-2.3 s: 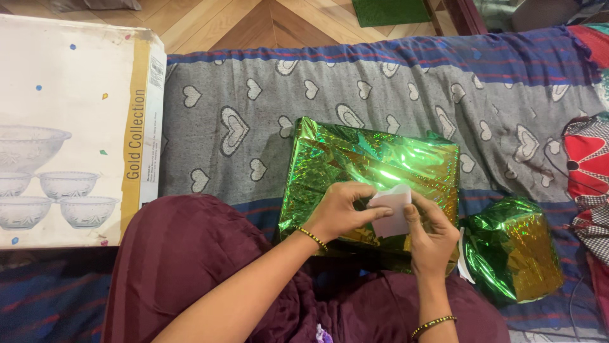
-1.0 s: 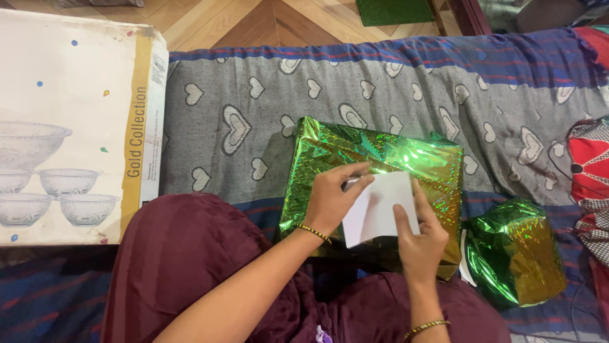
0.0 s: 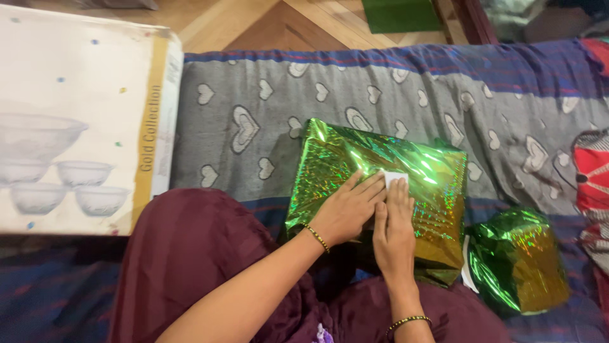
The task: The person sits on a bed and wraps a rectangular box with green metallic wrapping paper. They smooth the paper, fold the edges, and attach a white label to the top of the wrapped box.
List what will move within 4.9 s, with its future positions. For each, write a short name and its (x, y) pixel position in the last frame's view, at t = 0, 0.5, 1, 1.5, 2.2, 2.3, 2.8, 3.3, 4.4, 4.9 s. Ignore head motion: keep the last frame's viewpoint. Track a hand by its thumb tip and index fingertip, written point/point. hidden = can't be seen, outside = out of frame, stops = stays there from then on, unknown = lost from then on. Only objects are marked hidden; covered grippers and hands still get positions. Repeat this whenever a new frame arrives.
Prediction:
white paper label: (395, 181) (385, 175) (379, 175) (377, 186) (375, 189) (375, 189) (373, 190) (370, 189) (367, 186) (365, 184)
left hand: (367, 210)/(385, 188) (364, 209)/(373, 175) (360, 214)/(370, 173) (370, 211)/(375, 171) (360, 192)/(367, 160) (360, 192)/(367, 161) (355, 189)/(365, 160) (353, 187)/(362, 161) (349, 185)/(357, 159) (347, 183)/(358, 160)
right hand: (380, 205)/(394, 180) (362, 198)/(379, 173) (357, 193)/(374, 168) (374, 208)/(385, 184) (385, 209)/(388, 182) (384, 209)/(389, 179) (382, 210)/(383, 182) (377, 209)/(374, 182) (369, 204)/(380, 178) (366, 208)/(375, 179)

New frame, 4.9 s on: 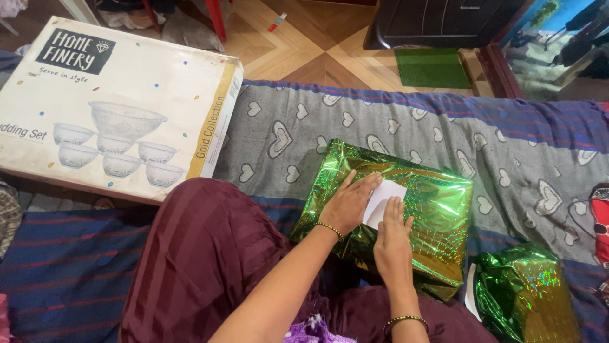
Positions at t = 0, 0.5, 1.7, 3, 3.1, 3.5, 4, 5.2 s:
white paper label: (383, 202) (384, 196) (382, 201) (379, 199) (380, 198) (382, 199) (389, 182) (396, 188)
left hand: (367, 199)/(379, 179) (368, 194)/(375, 177) (365, 213)/(372, 183) (362, 213)/(368, 182) (363, 213)/(368, 182) (366, 219)/(382, 187) (380, 192)/(380, 188) (390, 188)/(388, 183)
right hand: (382, 224)/(393, 198) (376, 223)/(384, 198) (369, 221)/(399, 199) (356, 221)/(387, 195) (356, 221)/(387, 195) (359, 221)/(389, 195) (374, 210)/(394, 186) (358, 258)/(370, 221)

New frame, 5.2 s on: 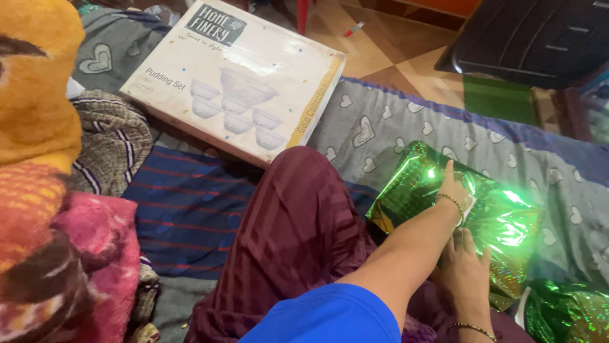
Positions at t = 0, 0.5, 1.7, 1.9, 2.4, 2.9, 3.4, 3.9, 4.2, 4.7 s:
white paper label: (467, 207) (458, 213) (457, 222) (459, 221) (465, 206) (462, 212) (457, 216) (459, 208) stops
left hand: (461, 205)/(458, 201) (432, 225)/(463, 202) (456, 210)/(466, 206) (456, 211)/(468, 205) (454, 209)/(466, 205) (450, 209)/(463, 200) (437, 231)/(477, 192) (427, 213)/(447, 183) (425, 215)/(442, 197) (426, 214)/(444, 198)
right hand: (428, 258)/(447, 228) (431, 253)/(465, 232) (433, 248)/(461, 234) (427, 255)/(461, 238) (443, 228)/(477, 209) (442, 231)/(476, 212) (437, 256)/(468, 238) (439, 220)/(459, 209) (431, 220)/(461, 206) (437, 220)/(446, 220)

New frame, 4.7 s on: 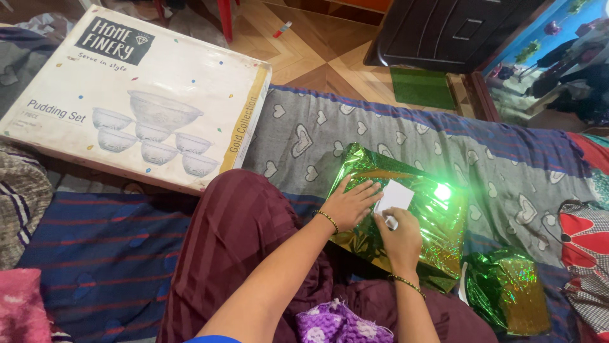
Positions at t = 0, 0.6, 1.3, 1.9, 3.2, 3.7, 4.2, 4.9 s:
white paper label: (394, 200) (398, 209) (432, 225) (411, 218) (403, 221) (403, 221) (404, 222) (400, 208)
white paper slip: hidden (423, 217) (440, 225) (426, 219) (417, 230) (411, 229) (416, 231) (419, 226)
left hand: (367, 211)/(381, 192) (383, 214)/(387, 195) (438, 236)/(452, 209) (387, 229)/(400, 215) (401, 226)/(416, 201) (400, 225)/(416, 201) (400, 227)/(416, 201) (402, 233)/(414, 207)
right hand: (377, 216)/(386, 214) (430, 241)/(429, 242) (434, 248)/(440, 249) (431, 240)/(433, 243) (430, 212)/(435, 219) (427, 216)/(432, 225) (432, 226)/(433, 234) (420, 234)/(434, 226)

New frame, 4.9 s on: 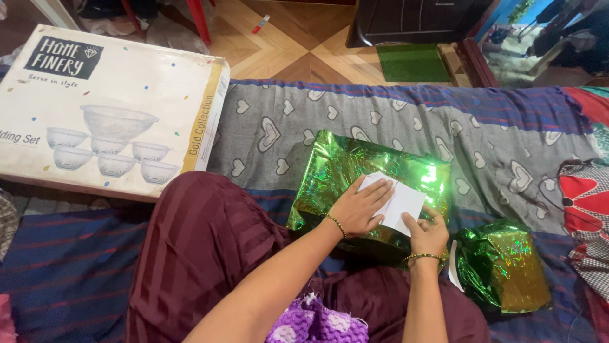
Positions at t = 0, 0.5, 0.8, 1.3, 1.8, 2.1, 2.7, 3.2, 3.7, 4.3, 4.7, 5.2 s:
white paper slip: (403, 208) (403, 210) (402, 211) (403, 205) (400, 207) (403, 209) (404, 205) (407, 210) (423, 217) (532, 237) (511, 263) (517, 270)
left hand: (383, 217)/(392, 188) (380, 216)/(389, 186) (378, 216)/(388, 186) (379, 214)/(390, 186) (372, 215)/(385, 185) (377, 213)/(389, 184) (379, 214)/(390, 185) (380, 213)/(390, 184) (380, 213)/(392, 184) (376, 216)/(389, 186) (376, 216)/(389, 186) (375, 232)/(382, 190)
right hand: (404, 216)/(420, 206) (410, 210)/(409, 217) (409, 212)/(408, 220) (409, 213)/(409, 219) (409, 210)/(411, 217) (411, 214)/(412, 221) (408, 217)/(409, 225) (408, 219)/(408, 226) (423, 226)/(424, 236) (538, 271)/(544, 264) (508, 288)/(516, 279) (430, 233)/(432, 222)

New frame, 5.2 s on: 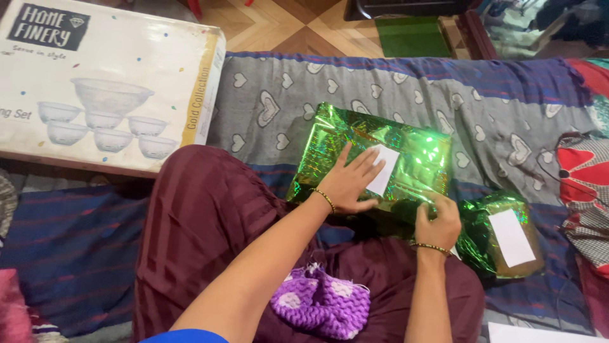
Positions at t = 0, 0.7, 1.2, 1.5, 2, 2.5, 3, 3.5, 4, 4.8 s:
white paper label: (382, 169) (379, 161) (377, 172) (382, 180) (372, 180) (361, 148) (357, 137) stops
left hand: (374, 202)/(382, 160) (369, 160)/(375, 161) (366, 175)/(368, 172) (362, 176)/(362, 163) (352, 170)/(357, 153) (343, 158)/(346, 135) (347, 154)/(342, 137) (344, 150)/(345, 122) stops
right hand: (428, 202)/(430, 191) (425, 200)/(427, 193) (401, 187)/(399, 182) (404, 183)/(402, 182) (378, 162)/(380, 160) (353, 127)/(355, 120) (344, 169)/(358, 135) (336, 169)/(356, 135) (355, 167)/(376, 136) (344, 160)/(362, 129)

